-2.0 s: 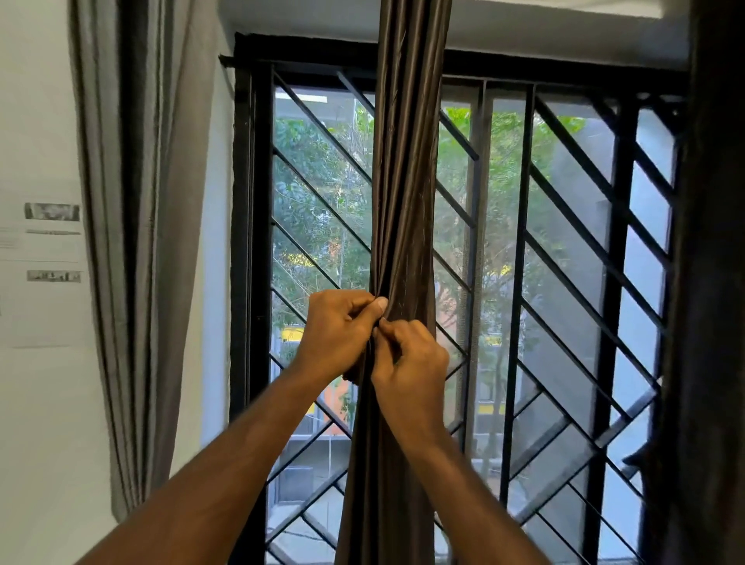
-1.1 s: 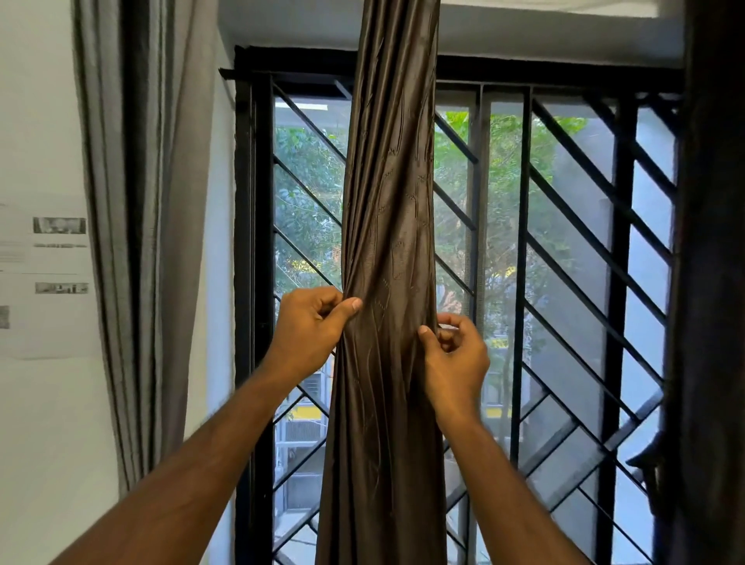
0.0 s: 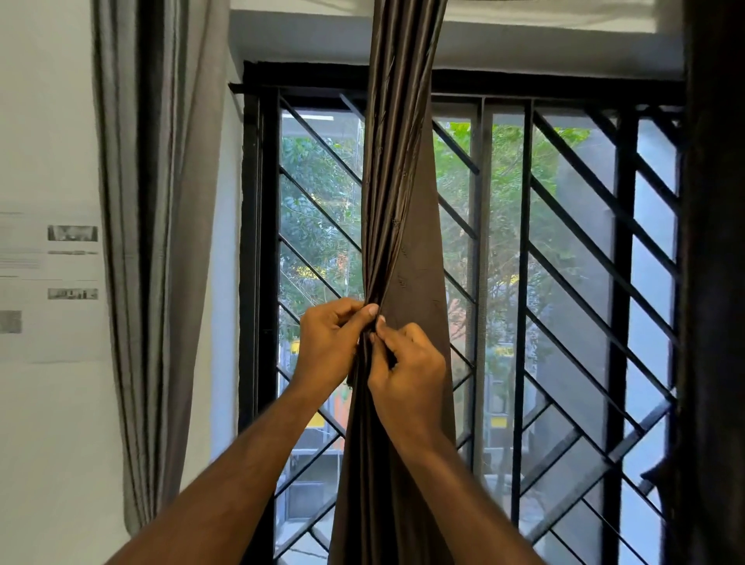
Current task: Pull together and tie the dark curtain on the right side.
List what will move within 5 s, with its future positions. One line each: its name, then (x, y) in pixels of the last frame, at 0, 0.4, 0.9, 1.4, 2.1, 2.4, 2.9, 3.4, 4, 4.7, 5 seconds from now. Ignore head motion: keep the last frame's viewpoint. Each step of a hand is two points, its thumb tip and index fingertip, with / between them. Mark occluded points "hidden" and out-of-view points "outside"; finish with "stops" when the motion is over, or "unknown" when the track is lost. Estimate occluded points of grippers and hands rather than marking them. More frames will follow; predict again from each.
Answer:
dark brown curtain: (402, 285) (401, 290) (405, 285) (397, 287) (391, 288) (394, 286) (386, 285) (387, 284) (385, 283) (375, 282) (362, 283)
left hand: (370, 306)/(377, 318) (375, 302)/(361, 326) (369, 304)/(358, 320) (375, 304)/(369, 329) (362, 305)/(340, 334) (363, 304)/(348, 329) (368, 303)/(353, 337) (371, 301)/(351, 336) (355, 301)/(330, 334) (359, 297)/(367, 336) (350, 306)/(329, 335)
right hand: (379, 330)/(373, 324) (392, 336)/(385, 326) (450, 325)/(449, 321) (384, 339)/(381, 333) (428, 319)/(442, 301) (432, 325)/(431, 320) (375, 335)/(369, 330) (365, 345)/(353, 343) (424, 324)/(425, 325) (366, 337)/(354, 328) (352, 365)/(337, 359)

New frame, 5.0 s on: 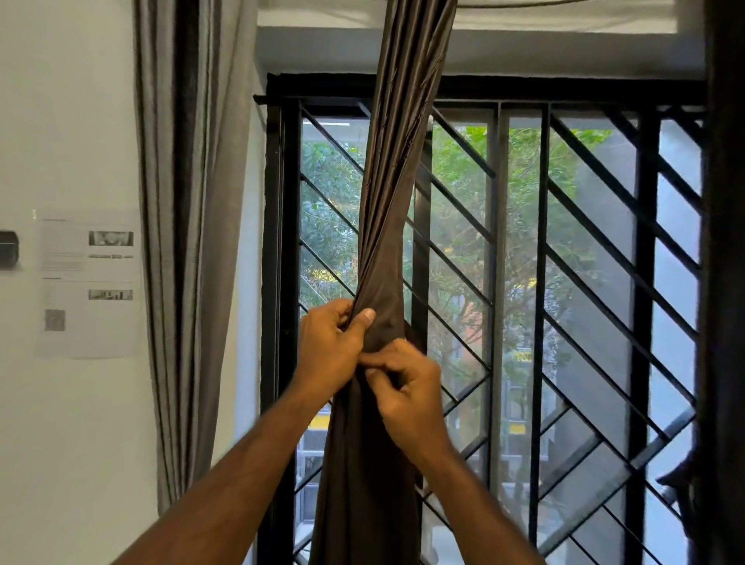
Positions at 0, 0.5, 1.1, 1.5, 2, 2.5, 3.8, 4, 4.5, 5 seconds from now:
dark brown curtain: (381, 285) (368, 281) (390, 285) (382, 283) (378, 290) (379, 293) (399, 285) (407, 282) stops
left hand: (370, 307)/(349, 335) (356, 301)/(347, 320) (382, 317)/(370, 333) (373, 320)/(368, 339) (359, 342)/(370, 330) (367, 343)/(373, 335) (382, 351)/(394, 332) (386, 355)/(404, 338) (384, 336)/(370, 299) (390, 334)/(378, 348)
right hand: (372, 363)/(357, 358) (383, 329)/(373, 347) (386, 350)/(379, 352) (368, 375)/(359, 370) (396, 349)/(390, 340) (392, 331)/(374, 346) (416, 338)/(408, 332) (433, 330)/(416, 323) (405, 337)/(386, 314) (425, 333)/(416, 317)

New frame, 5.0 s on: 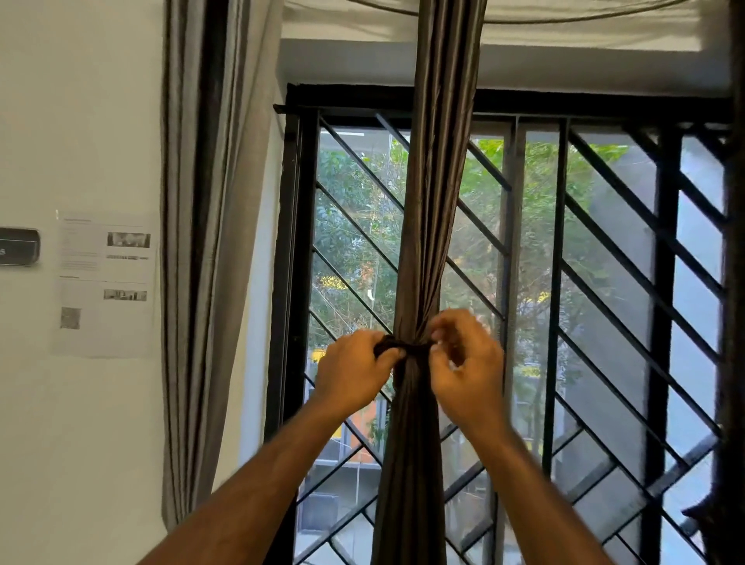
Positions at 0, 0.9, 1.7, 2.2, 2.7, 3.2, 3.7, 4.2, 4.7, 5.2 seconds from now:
dark brown curtain: (419, 291) (420, 300) (433, 306) (435, 308) (445, 309) (436, 309) (436, 309) (434, 308) (439, 295) (425, 293)
left hand: (402, 345)/(389, 359) (412, 400)/(416, 402) (433, 376)/(413, 354) (413, 357)/(419, 365) (441, 348)/(430, 371) (429, 334)/(414, 365) (431, 361)/(426, 355) (422, 348)/(417, 358) (424, 267)/(416, 296) (396, 250)/(396, 268)
right hand: (438, 346)/(430, 329) (413, 350)/(409, 366) (423, 349)/(414, 364) (414, 390)/(401, 384) (445, 339)/(465, 332) (438, 351)/(434, 334) (447, 358)/(433, 374) (410, 356)/(447, 384) (434, 305)/(456, 339) (413, 344)/(436, 377)

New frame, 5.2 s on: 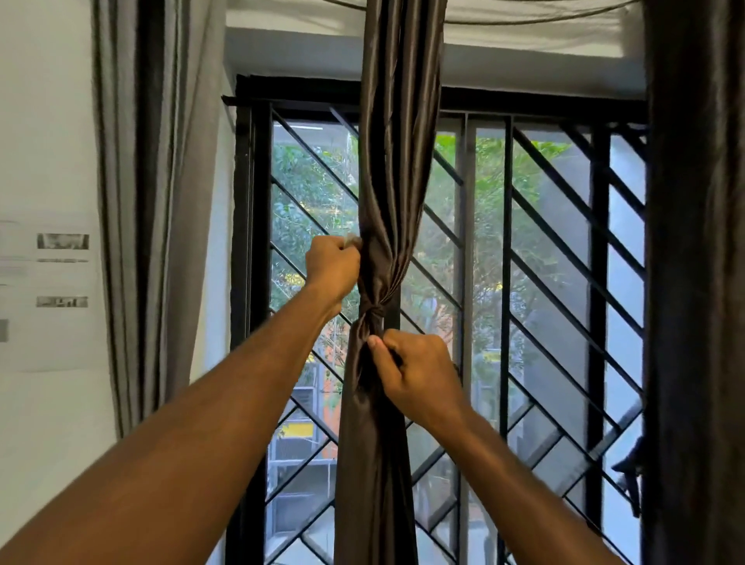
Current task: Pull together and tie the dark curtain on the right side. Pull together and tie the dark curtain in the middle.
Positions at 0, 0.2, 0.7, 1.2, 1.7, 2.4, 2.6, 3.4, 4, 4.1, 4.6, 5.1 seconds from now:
dark brown curtain: (381, 285) (384, 292) (583, 60) stops
dark brown curtain: (696, 285) (696, 285) (696, 285) (696, 285) (696, 285) outside outside outside outside outside outside outside
left hand: (353, 244)/(353, 262) (353, 251)/(341, 274) (433, 272)/(416, 289) (644, 217)/(614, 232) (733, 119)/(687, 151) (744, 103)/(700, 96) (680, 106)/(664, 108) (640, 96)/(615, 107) (720, 86)/(656, 115) (691, 94)/(651, 105) (670, 86)/(654, 111) (668, 85)/(646, 102)
right hand: (371, 336)/(394, 366) (385, 323)/(411, 354) (480, 291)/(492, 306) (723, 231)/outside outside outside (733, 104)/outside (672, 82)/(658, 92) (711, 78)/(686, 83) outside/(741, 71) outside outside

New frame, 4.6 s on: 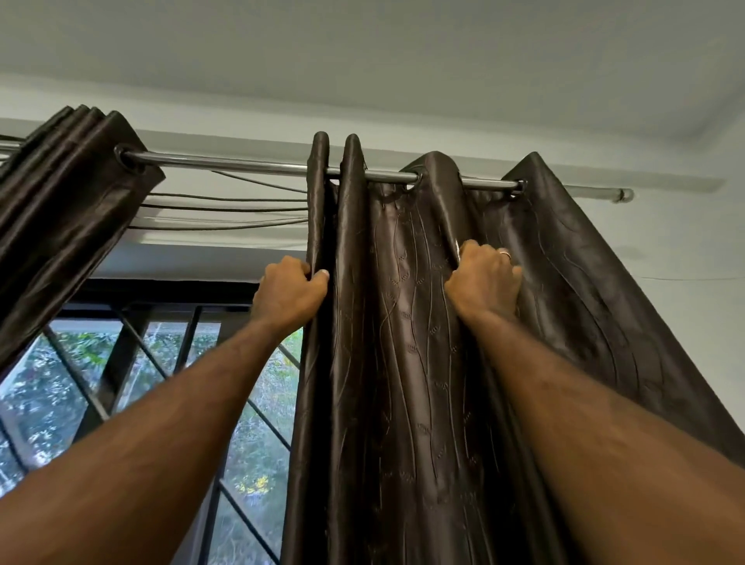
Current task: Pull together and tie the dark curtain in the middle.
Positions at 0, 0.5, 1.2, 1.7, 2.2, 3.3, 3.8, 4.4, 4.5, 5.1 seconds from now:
dark brown curtain: (477, 350) (460, 351) (411, 345) (419, 348) (317, 344) outside outside outside outside outside
left hand: (323, 273)/(306, 299) (311, 272)/(303, 289) (340, 260)/(337, 289) (336, 289)/(333, 281) (305, 292)/(311, 281) outside outside outside outside outside
right hand: (457, 271)/(467, 259) (447, 276)/(449, 267) (344, 266)/(332, 240) (480, 268)/(507, 253) (300, 256)/(303, 269) outside outside outside outside outside

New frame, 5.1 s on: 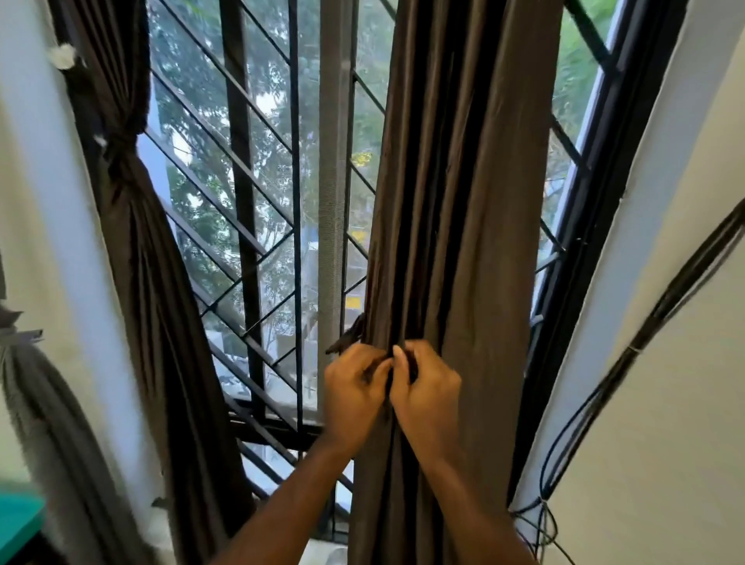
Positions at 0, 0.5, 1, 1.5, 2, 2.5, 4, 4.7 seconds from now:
dark brown curtain: (448, 285) (434, 290) (430, 286) (430, 283) (438, 287) (429, 283) (402, 274) (381, 263)
left hand: (386, 358)/(387, 360) (371, 359)/(381, 359) (376, 316)/(369, 330) (361, 314)/(351, 331) (371, 319)/(365, 334) (365, 310)/(352, 327) (394, 316)/(376, 336) (333, 302)/(332, 318)
right hand: (404, 348)/(402, 351) (381, 339)/(380, 343) (380, 348)/(380, 349) (410, 349)/(404, 349) (377, 349)/(368, 355) (397, 351)/(397, 336) (383, 347)/(377, 342) (415, 305)/(446, 291)

